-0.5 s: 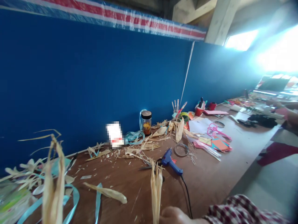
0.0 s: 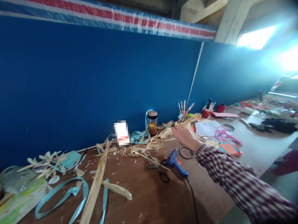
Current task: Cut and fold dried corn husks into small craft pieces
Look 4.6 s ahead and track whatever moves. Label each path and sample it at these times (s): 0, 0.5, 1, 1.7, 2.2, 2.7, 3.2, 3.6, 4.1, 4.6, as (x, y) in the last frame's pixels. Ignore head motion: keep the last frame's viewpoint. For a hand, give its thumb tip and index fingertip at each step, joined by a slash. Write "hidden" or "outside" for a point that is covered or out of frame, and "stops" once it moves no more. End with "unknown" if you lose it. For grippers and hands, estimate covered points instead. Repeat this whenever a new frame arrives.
broad dried corn husk: hidden hidden (116, 177) (121, 179) (122, 185) (118, 193) (123, 212) (123, 216) (118, 188) (120, 181)
narrow dried corn husk: (189, 122) (176, 129) stops
right hand: (174, 132)/(173, 131) (159, 145)/(157, 141) (122, 197)/(127, 195) (124, 192)/(129, 185) (127, 183)/(129, 186) unknown

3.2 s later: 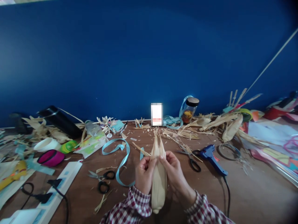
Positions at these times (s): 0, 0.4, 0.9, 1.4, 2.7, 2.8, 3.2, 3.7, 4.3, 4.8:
broad dried corn husk: (159, 174) (159, 177) (155, 156) (158, 152) (182, 167) (174, 161) (157, 140) (159, 145) (157, 144) (159, 147)
large black-handled scissors: (191, 157) (191, 157) (191, 157) (191, 157) (191, 157) (191, 157) (191, 157) (191, 156) (198, 158) (198, 159)
left hand: (156, 160)/(156, 163) (150, 157)/(153, 160) (151, 159)/(153, 164) (156, 168)/(157, 166) (164, 183)/(161, 184) (160, 176)/(157, 177) (152, 168)/(146, 162) (154, 173)/(147, 166) stops
right hand: (161, 156)/(164, 159) (165, 156)/(164, 159) (168, 155)/(161, 159) (160, 164)/(161, 171) (178, 179)/(176, 177) (187, 179)/(185, 173) (223, 172)/(223, 168) (198, 164)/(195, 164) (200, 161)/(195, 160) (198, 165)/(195, 164)

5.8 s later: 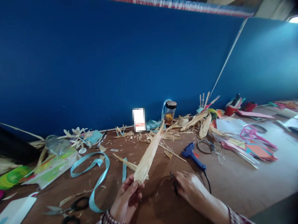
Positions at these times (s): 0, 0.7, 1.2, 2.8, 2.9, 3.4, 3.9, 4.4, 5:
broad dried corn husk: (148, 157) (153, 144) (158, 151) (160, 154) (163, 155) (162, 158) (162, 158) stops
large black-handled scissors: (174, 182) (171, 173) (173, 169) hidden (161, 188) (158, 185) (162, 185) (162, 185) (164, 188)
left hand: (140, 182)/(134, 178) (147, 166)/(142, 164) (151, 173)/(146, 170) (148, 170)/(144, 167) (150, 171)/(145, 169) (151, 172)/(146, 171) stops
right hand: (179, 184)/(177, 185) (174, 179)/(173, 181) (177, 178)/(175, 175) unknown

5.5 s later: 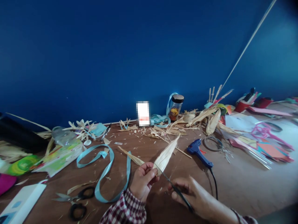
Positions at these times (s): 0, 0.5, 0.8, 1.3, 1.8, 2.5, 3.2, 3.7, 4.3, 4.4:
broad dried corn husk: (165, 156) (165, 155) (166, 156) (168, 156) (166, 157) (171, 150) (171, 150) (173, 148) (168, 141) (167, 140)
large black-handled scissors: (175, 188) (174, 183) (174, 185) (173, 186) (176, 187) (188, 181) (185, 200) (184, 208) stops
small corn husk stub: hidden hidden hidden hidden hidden (154, 166) (160, 155) hidden hidden hidden
left hand: (157, 168)/(152, 167) (158, 167)/(152, 165) (157, 168)/(152, 168) (159, 170)/(154, 169) (160, 171)/(155, 171) (155, 165)/(151, 160) (161, 159)/(162, 157) (176, 164)/(168, 157) (169, 159)/(169, 159) (171, 164)/(170, 166)
right hand: (170, 195)/(170, 197) (170, 192)/(169, 194) (170, 195)/(168, 194) (169, 195)/(169, 196) (171, 196)/(172, 199) (197, 189)/(194, 186) (188, 192)/(179, 189) (183, 181)/(180, 182) (175, 164)/(172, 157) (169, 162)/(168, 158)

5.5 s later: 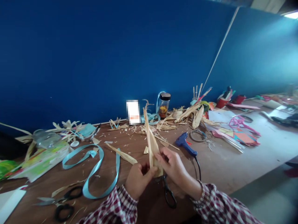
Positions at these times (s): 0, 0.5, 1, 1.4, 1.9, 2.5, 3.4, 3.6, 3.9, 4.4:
broad dried corn husk: (153, 149) (168, 150) (154, 162) (154, 165) (159, 170) (158, 168) (153, 162) (152, 162) (153, 161) (153, 165)
left hand: (157, 166)/(155, 170) (141, 161)/(141, 160) (150, 164)/(150, 170) (145, 165)/(148, 169) (147, 171)/(149, 173) (148, 166)/(149, 164) (151, 167)/(146, 165) (150, 167)/(146, 165) (151, 168)/(146, 165) (158, 173)/(148, 164)
right hand: (157, 155)/(161, 161) (169, 153)/(172, 159) (156, 169)/(158, 174) (159, 171)/(164, 177) (156, 166)/(158, 175) (160, 162)/(163, 171) (157, 168)/(153, 173) (156, 168)/(154, 172) (155, 172)/(158, 172) (157, 177)/(161, 178)

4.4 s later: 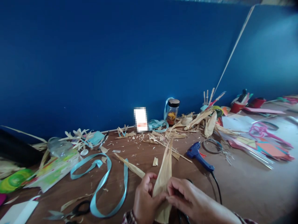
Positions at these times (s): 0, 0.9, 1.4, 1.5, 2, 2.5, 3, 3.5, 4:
broad dried corn husk: (164, 182) (159, 179) (160, 180) (164, 181) (166, 185) (172, 181) (169, 180) (171, 184) (166, 176)
left hand: (170, 193)/(158, 180) (162, 180)/(154, 177) (160, 180)/(156, 177) (162, 183)/(159, 181) (156, 180)/(158, 187) (160, 187)/(166, 187) (162, 187)/(167, 182) (163, 207)/(170, 198) (165, 198)/(167, 206)
right hand: (170, 199)/(175, 200) (172, 177)/(178, 181) (177, 166)/(178, 178) (166, 181)/(166, 181) (169, 171)/(172, 181) (178, 166)/(178, 170) (178, 195)/(168, 195) (184, 191)/(179, 195) (179, 193)/(180, 197)

